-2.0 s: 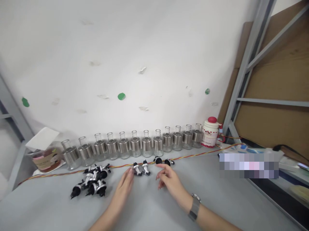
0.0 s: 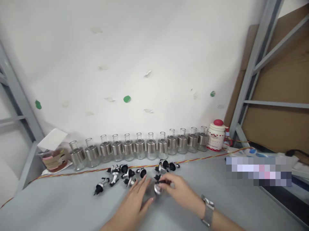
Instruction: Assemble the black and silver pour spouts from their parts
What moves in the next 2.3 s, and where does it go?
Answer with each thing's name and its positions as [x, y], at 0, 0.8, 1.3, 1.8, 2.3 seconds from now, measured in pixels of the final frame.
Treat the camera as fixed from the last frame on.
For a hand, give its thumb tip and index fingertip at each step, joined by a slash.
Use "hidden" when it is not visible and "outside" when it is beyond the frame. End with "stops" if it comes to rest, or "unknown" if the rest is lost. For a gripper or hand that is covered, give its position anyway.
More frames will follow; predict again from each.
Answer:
black and silver pour spout: [158, 188] [162, 129] stops
right hand: [160, 184]/[159, 185] [161, 125]/[162, 123] [160, 126]/[160, 124] [164, 126]/[163, 122] [161, 137]/[159, 130]

